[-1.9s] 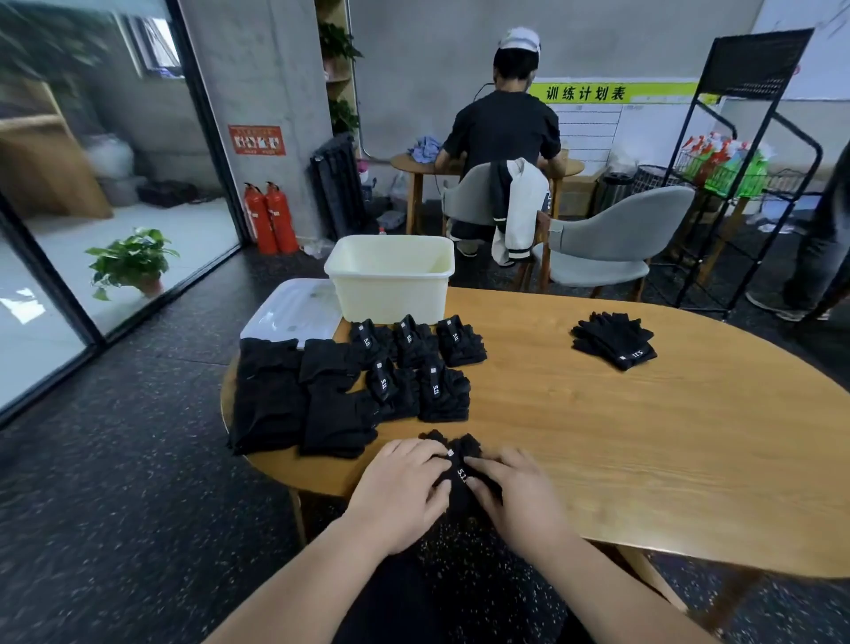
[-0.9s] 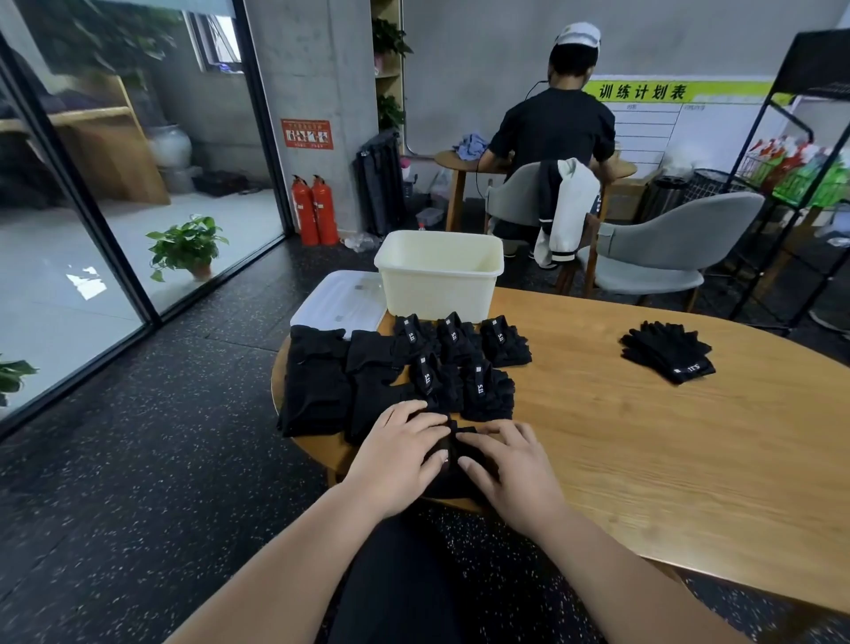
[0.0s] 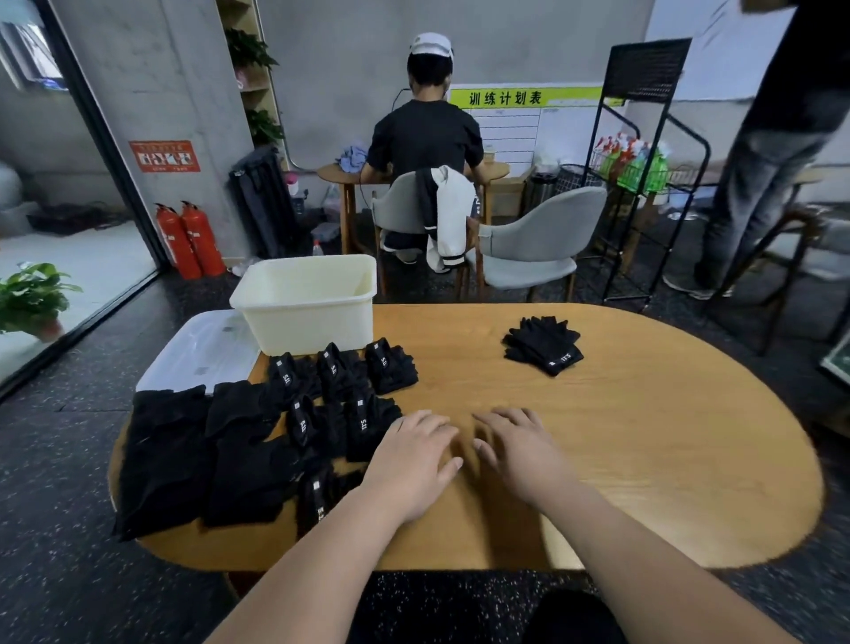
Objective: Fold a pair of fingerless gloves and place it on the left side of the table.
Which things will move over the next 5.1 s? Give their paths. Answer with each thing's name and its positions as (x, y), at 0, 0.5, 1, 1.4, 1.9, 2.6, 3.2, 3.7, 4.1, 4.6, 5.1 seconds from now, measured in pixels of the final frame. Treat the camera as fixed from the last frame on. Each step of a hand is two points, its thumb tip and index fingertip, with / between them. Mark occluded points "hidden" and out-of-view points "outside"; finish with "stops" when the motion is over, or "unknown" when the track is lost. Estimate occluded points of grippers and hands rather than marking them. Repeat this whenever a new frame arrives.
black fingerless glove: (546, 344) (546, 344) (544, 337) (545, 372) (567, 401) (584, 419) (572, 425) (571, 432) (561, 434) (553, 436) (564, 399)
black fingerless glove: (522, 348) (522, 348) (522, 348) (519, 378) (524, 393) (535, 389) (517, 367) (495, 404) (501, 421) stops
left hand: (462, 452)/(457, 420) (510, 433)/(499, 399) (514, 430)/(499, 399) (508, 431)/(499, 409) (493, 456)/(485, 430) (539, 447)/(533, 400) (481, 372)/(479, 366) (487, 450)/(488, 429) (507, 475)/(496, 436) (503, 482)/(488, 437) (508, 496)/(505, 451)
right hand: (476, 436)/(476, 409) (532, 403)/(536, 374) (527, 361)/(539, 341) (537, 407)/(545, 388) (590, 389)/(579, 389) (588, 454)/(592, 444) (583, 455)/(585, 440) (612, 455)/(612, 447) (587, 451)/(609, 444) (573, 454)/(592, 456) (579, 398)/(577, 384)

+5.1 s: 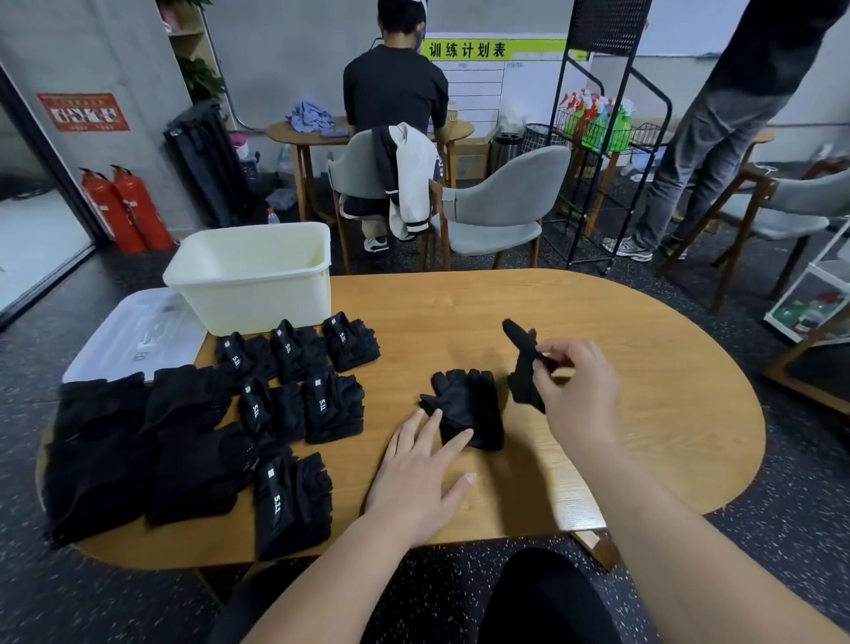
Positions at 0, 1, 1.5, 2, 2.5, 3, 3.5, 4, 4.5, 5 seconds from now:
black fingerless glove: (527, 368) (468, 404) (465, 402) (454, 401) (461, 396) (470, 420) (472, 423) (469, 420) (470, 431) (471, 446)
black fingerless glove: (466, 408) (450, 419) (449, 414) (442, 408) (448, 402) (461, 426) (462, 429) (460, 428) (465, 436) (467, 450)
left hand: (473, 469)/(469, 423) (463, 464)/(453, 435) (460, 459)/(453, 418) (455, 451)/(445, 422) (447, 446)/(439, 403) (452, 445)/(442, 413) (461, 461)/(463, 431) (467, 469)/(462, 427) (452, 450)/(443, 435) (452, 449)/(442, 428)
right hand: (542, 366)/(540, 353) (485, 443)/(481, 426) (483, 435)/(474, 421) (440, 404)/(441, 376) (445, 419)/(447, 381) (478, 440)/(474, 420) (490, 457)/(487, 436) (498, 462)/(495, 442) (486, 483)/(495, 431) (490, 442)/(503, 436)

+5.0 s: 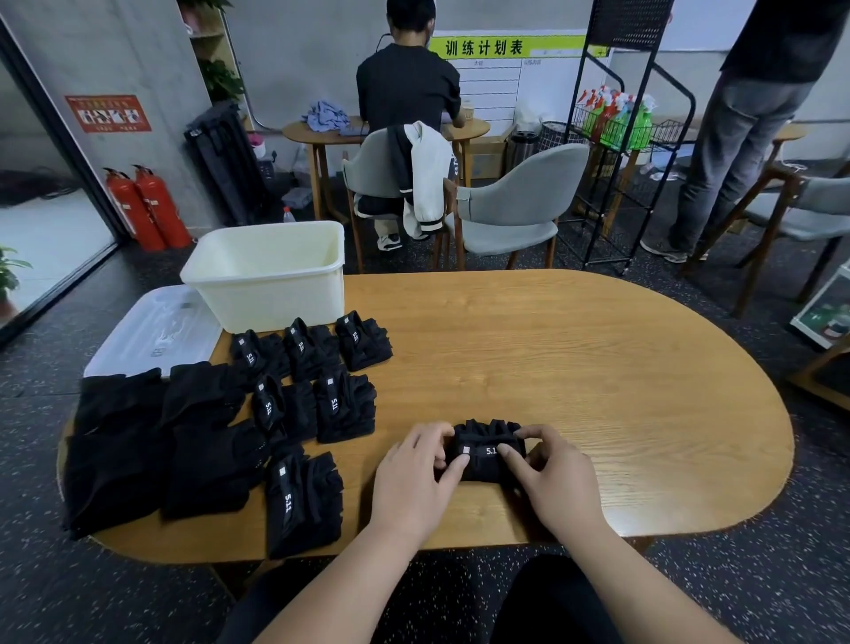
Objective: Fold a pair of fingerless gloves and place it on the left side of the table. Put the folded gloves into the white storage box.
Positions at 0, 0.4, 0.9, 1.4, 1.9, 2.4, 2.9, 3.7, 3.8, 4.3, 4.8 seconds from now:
black fingerless glove: (483, 450) (482, 447) (483, 438) (481, 439) (443, 446) (406, 396) (393, 391) stops
black fingerless glove: (479, 454) (479, 451) (481, 442) (478, 443) (442, 450) (405, 400) (392, 396) stops
left hand: (464, 452)/(454, 430) (469, 461)/(464, 448) (482, 487)/(478, 431) (477, 479)/(473, 426) (439, 459)/(438, 417) (367, 426)/(365, 386) (363, 426)/(354, 392) (325, 388)/(313, 348) (310, 371)/(297, 335) (220, 274)/(182, 250) (216, 262)/(186, 264)
right hand: (503, 446)/(517, 440) (508, 457)/(500, 420) (493, 449)/(494, 413) (487, 455)/(489, 409) (451, 490)/(455, 436) (403, 432)/(418, 385) (388, 425)/(402, 381) (369, 384)/(377, 340) (356, 362)/(367, 321) (318, 268)/(344, 246) (335, 252)/(338, 248)

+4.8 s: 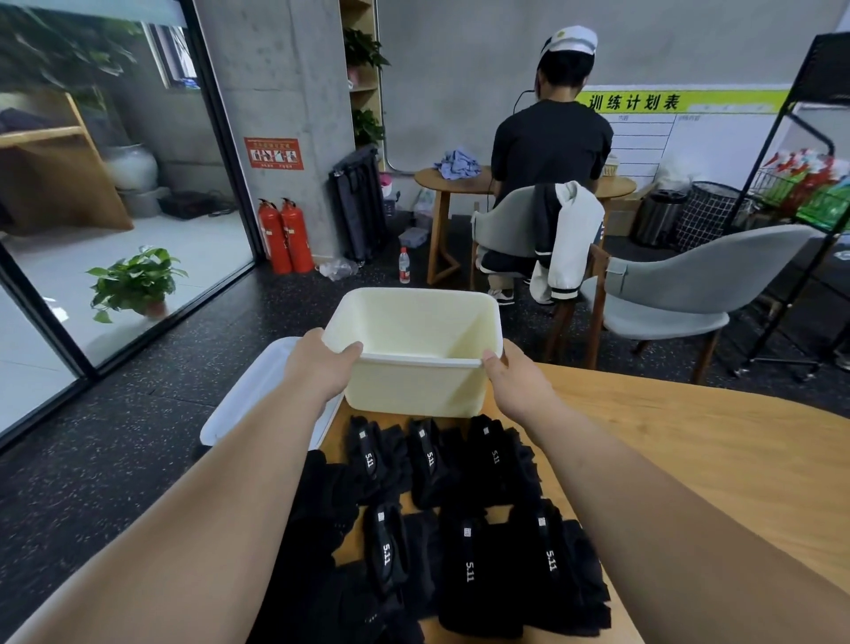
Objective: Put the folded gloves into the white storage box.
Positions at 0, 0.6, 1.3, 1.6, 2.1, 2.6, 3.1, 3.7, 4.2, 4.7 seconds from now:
white storage box: (416, 349) (567, 327) outside outside outside outside stops
left hand: (354, 338)/(321, 331) (487, 330)/(461, 308) (790, 575)/(704, 494) outside/(740, 558) outside/(786, 554) outside/(707, 602) outside outside outside outside
right hand: (494, 350)/(493, 340) (702, 351)/(686, 318) outside outside outside outside outside outside outside outside

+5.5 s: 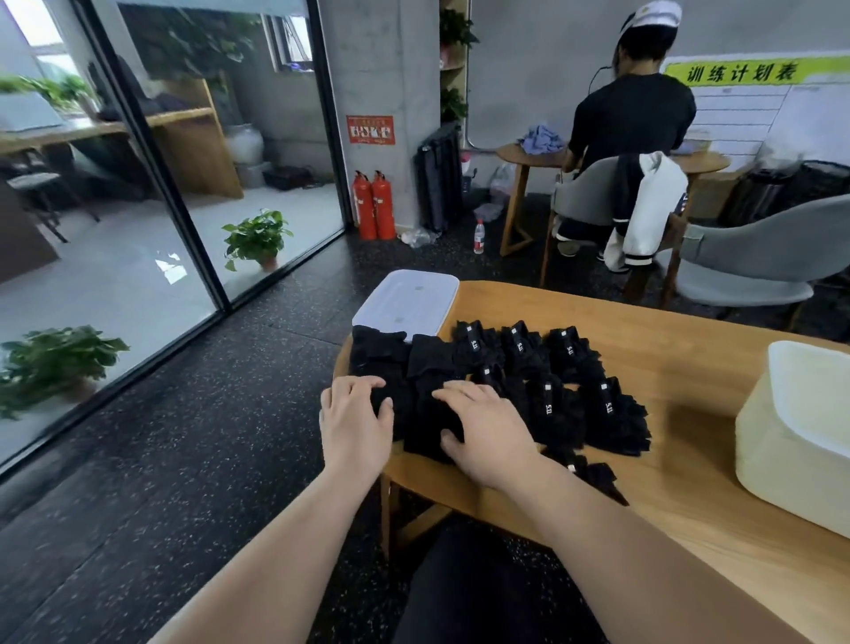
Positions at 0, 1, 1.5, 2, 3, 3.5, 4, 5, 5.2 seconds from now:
folded plain black gloves: (381, 406) (356, 419) (441, 347) (665, 319) outside (833, 448) (801, 437) (821, 435) (825, 435)
left hand: (385, 397)/(379, 380) (354, 407)/(341, 418) (433, 347)/(415, 325) (674, 311)/(643, 286) (782, 355)/(763, 343) (787, 365)/(756, 354) (787, 369)/(759, 358) (653, 367)/(632, 353) (590, 380)/(576, 364)
right hand: (442, 428)/(434, 386) (376, 448)/(365, 406) (453, 341)/(485, 302) (713, 306)/(707, 294) outside outside (810, 435)/(823, 435) (703, 343)/(714, 326) (629, 361)/(638, 341)

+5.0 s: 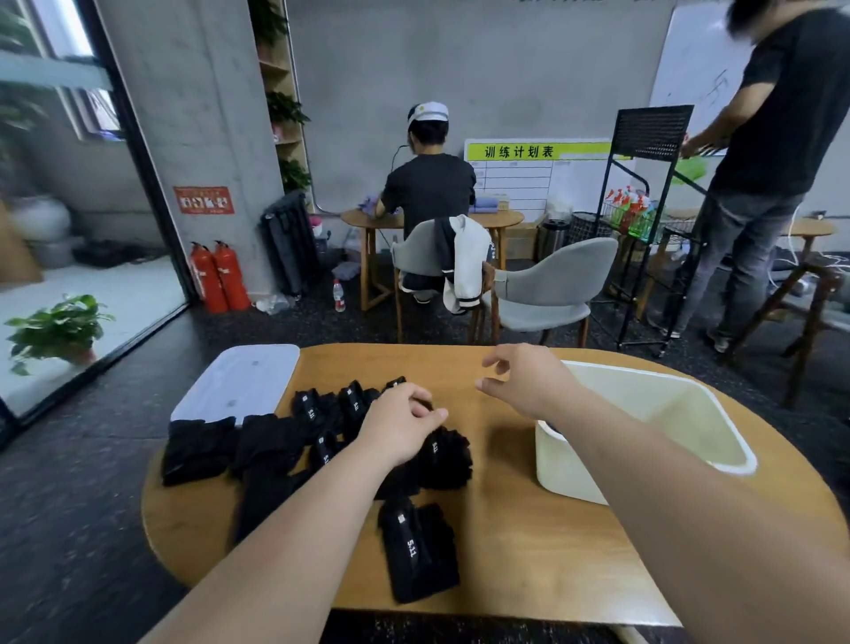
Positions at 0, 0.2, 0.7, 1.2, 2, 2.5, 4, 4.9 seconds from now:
folded plain black gloves: (268, 501) (268, 501) (268, 501) (271, 510) (267, 530) (290, 470) (634, 381) (630, 448)
left hand: (445, 406)/(432, 397) (399, 430)/(388, 417) (274, 477)/(274, 457) (249, 511)/(226, 495) (261, 518)/(248, 526) (280, 462)/(259, 452) (595, 355)/(583, 355) (561, 392)/(559, 373)
right hand: (473, 379)/(483, 362) (423, 406)/(433, 386) (336, 471)/(342, 439) (286, 516)/(280, 478) (285, 575)/(270, 531) (295, 476)/(322, 425) (646, 369)/(640, 361) (650, 440)/(661, 440)

